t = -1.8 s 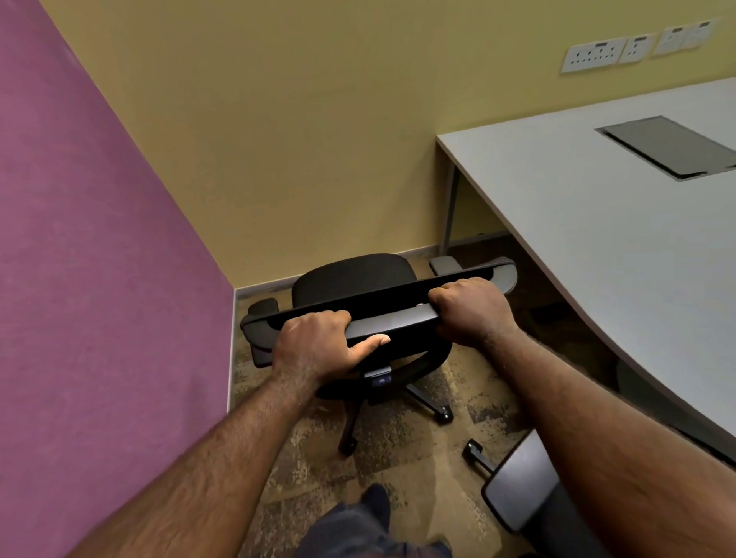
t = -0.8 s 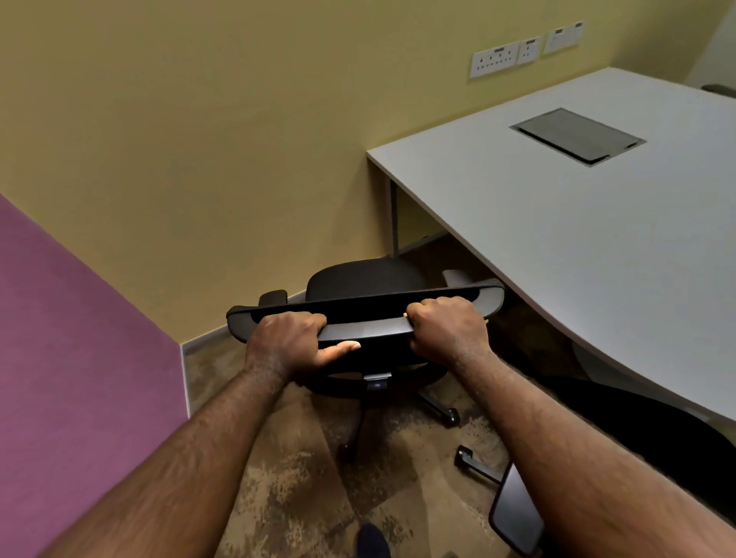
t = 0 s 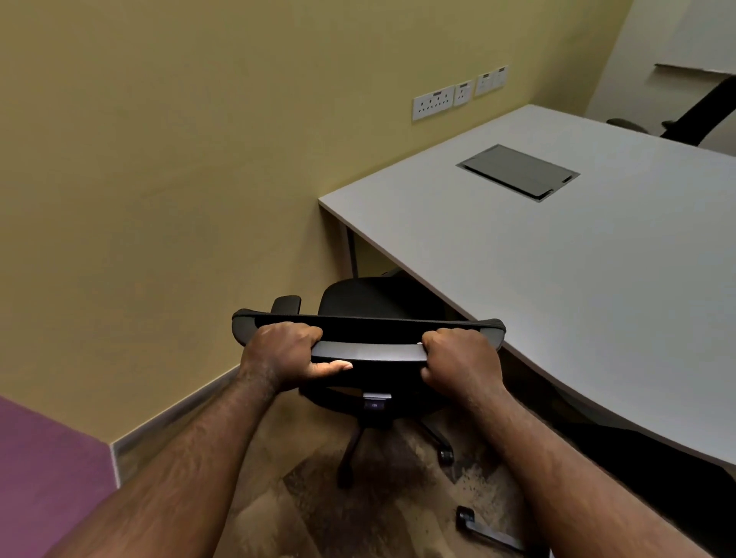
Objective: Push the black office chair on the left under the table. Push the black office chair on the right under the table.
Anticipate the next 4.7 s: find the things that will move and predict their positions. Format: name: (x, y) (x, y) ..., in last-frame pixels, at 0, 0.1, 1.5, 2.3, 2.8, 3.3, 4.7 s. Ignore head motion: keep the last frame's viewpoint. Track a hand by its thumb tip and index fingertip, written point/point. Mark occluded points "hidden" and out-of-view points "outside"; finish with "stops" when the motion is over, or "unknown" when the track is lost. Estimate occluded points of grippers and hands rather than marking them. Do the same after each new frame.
black mesh office chair: (373, 362) (368, 345) (334, 226) (339, 208) (333, 204) (390, 300) (390, 300)
left hand: (346, 360)/(306, 348) (340, 345)/(305, 332) (316, 220)/(312, 212) (321, 200)/(318, 193) (322, 199)/(323, 188) (373, 178)/(381, 165) outside
right hand: (425, 362)/(431, 360) (415, 352)/(421, 350) (359, 243)/(361, 243) (360, 221)/(361, 222) (349, 224)/(367, 213) (376, 213)/(421, 194) outside

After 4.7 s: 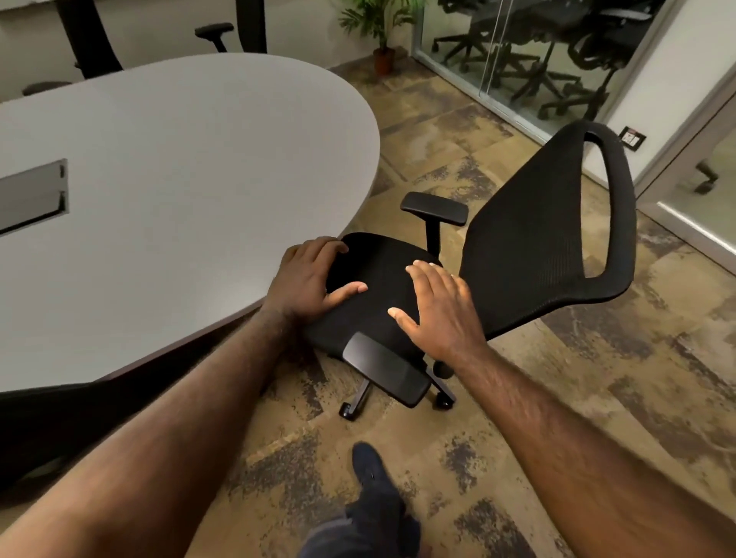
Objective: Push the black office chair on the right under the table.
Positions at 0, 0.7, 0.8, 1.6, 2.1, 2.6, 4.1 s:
black mesh office chair: (471, 282) (471, 282) (471, 282) (445, 308) (444, 309) (444, 309) (444, 302)
left hand: (364, 281)/(343, 252) (376, 377)/(371, 324) (374, 381)/(372, 326) (377, 385)/(376, 333) (372, 389)/(366, 337) (381, 393)/(364, 339) (353, 351)/(327, 357)
right hand: (394, 307)/(414, 266) (389, 376)/(404, 341) (387, 381)/(404, 345) (387, 401)/(409, 354) (392, 403)/(401, 354) (396, 401)/(400, 352) (378, 366)/(392, 322)

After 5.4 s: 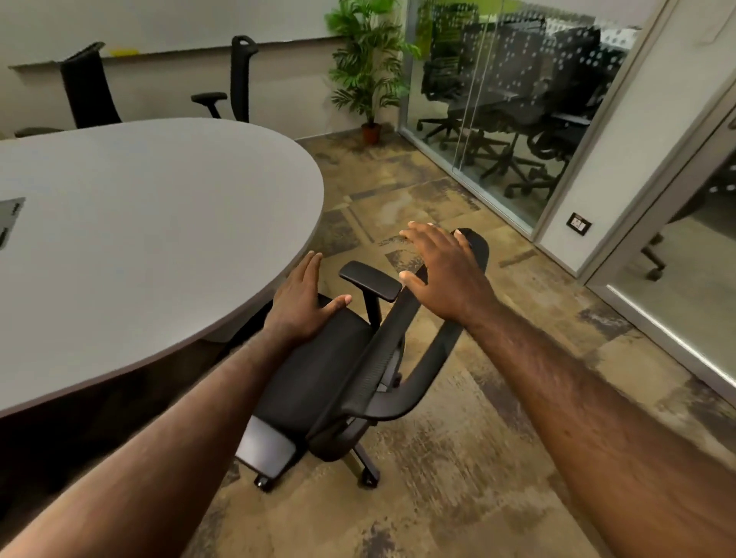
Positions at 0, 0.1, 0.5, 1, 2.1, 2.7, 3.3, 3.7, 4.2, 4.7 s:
black mesh office chair: (351, 374) (351, 374) (351, 374) (351, 374) (344, 371) (319, 359) (297, 342) (290, 332) (287, 325) (277, 322)
left hand: (350, 294)/(316, 250) (364, 289)/(328, 246) (389, 264)/(348, 226) (387, 253)/(343, 226) (477, 317)/(437, 356) (408, 302)/(365, 337) (340, 276)/(300, 306) (317, 255)/(278, 283) (313, 243)/(277, 273) (301, 235)/(266, 265)
right hand: (403, 271)/(403, 227) (420, 267)/(420, 224) (445, 248)/(441, 211) (426, 225)/(419, 192) (472, 300)/(462, 279) (424, 282)/(422, 262) (358, 262)/(368, 243) (336, 241)/(350, 225) (332, 231)/(343, 219) (320, 224)/(330, 213)

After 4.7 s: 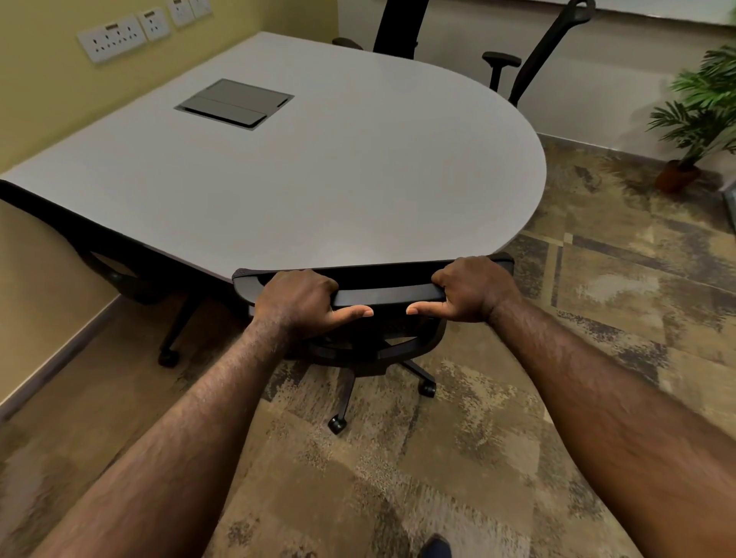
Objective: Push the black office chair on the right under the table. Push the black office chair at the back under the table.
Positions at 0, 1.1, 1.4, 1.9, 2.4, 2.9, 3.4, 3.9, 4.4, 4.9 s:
left hand: (373, 308)/(320, 308) (384, 299)/(358, 273) (467, 265)/(448, 219) (597, 190)/(567, 141) (597, 136)/(570, 94) (617, 108)/(593, 74) (663, 91)/(634, 68) (657, 70)/(631, 50) (646, 55)/(624, 37) (661, 29)/(637, 14)
right hand: (410, 309)/(451, 295) (426, 316)/(454, 266) (485, 288)/(522, 234) (618, 211)/(653, 165) (649, 154)/(685, 123) (674, 119)/(710, 95) (729, 100)/outside (702, 85)/(726, 62) (688, 63)/(707, 42) (695, 34)/(707, 13)

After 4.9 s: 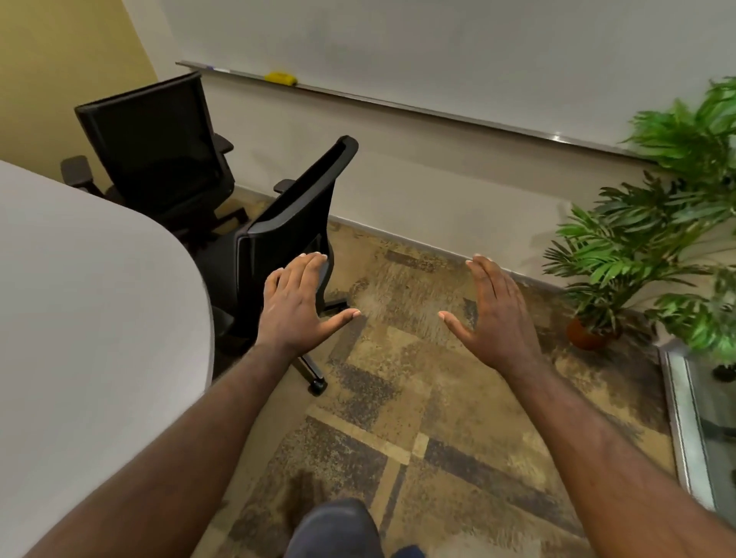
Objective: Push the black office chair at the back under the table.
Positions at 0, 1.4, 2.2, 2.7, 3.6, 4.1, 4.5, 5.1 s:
black mesh office chair: (262, 265) (262, 265) (262, 265) (262, 265) (262, 265) (262, 265) (287, 251) (288, 266)
left hand: (355, 308)/(320, 257) (396, 138)/(360, 117) (335, 108)/(296, 99) (320, 107)/(283, 104) (300, 143)/(270, 145) (308, 177)/(278, 191) (321, 188)/(288, 202) (323, 201)/(291, 215)
right hand: (443, 312)/(471, 262) (422, 136)/(421, 107) (351, 114)/(342, 89) (327, 113)/(311, 95) (304, 150)/(292, 140) (290, 179)/(289, 177) (285, 190)/(293, 200) (288, 202)/(295, 208)

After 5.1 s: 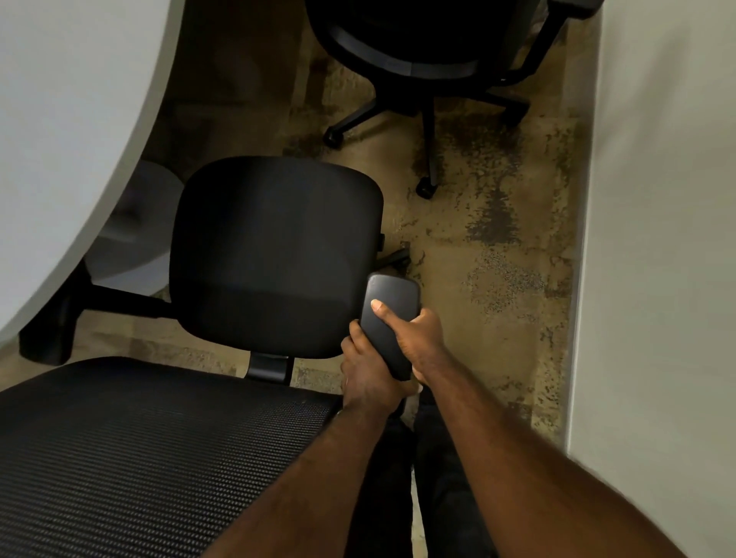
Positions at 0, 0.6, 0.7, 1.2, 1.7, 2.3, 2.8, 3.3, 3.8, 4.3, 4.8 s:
black mesh office chair: (262, 351) (262, 354) (260, 356) (212, 388) (212, 388) (212, 388) (191, 375) (216, 383) (239, 370) (240, 368) (223, 350)
left hand: (419, 384)/(351, 320) (412, 368)/(347, 304) (401, 357)/(337, 300) (334, 349)/(255, 282) (199, 478)/(117, 366) outside outside outside outside outside outside
right hand: (373, 304)/(395, 308) (384, 305)/(432, 275) (378, 306)/(421, 269) (347, 331)/(391, 263) (219, 447)/(292, 336) outside outside outside outside outside outside

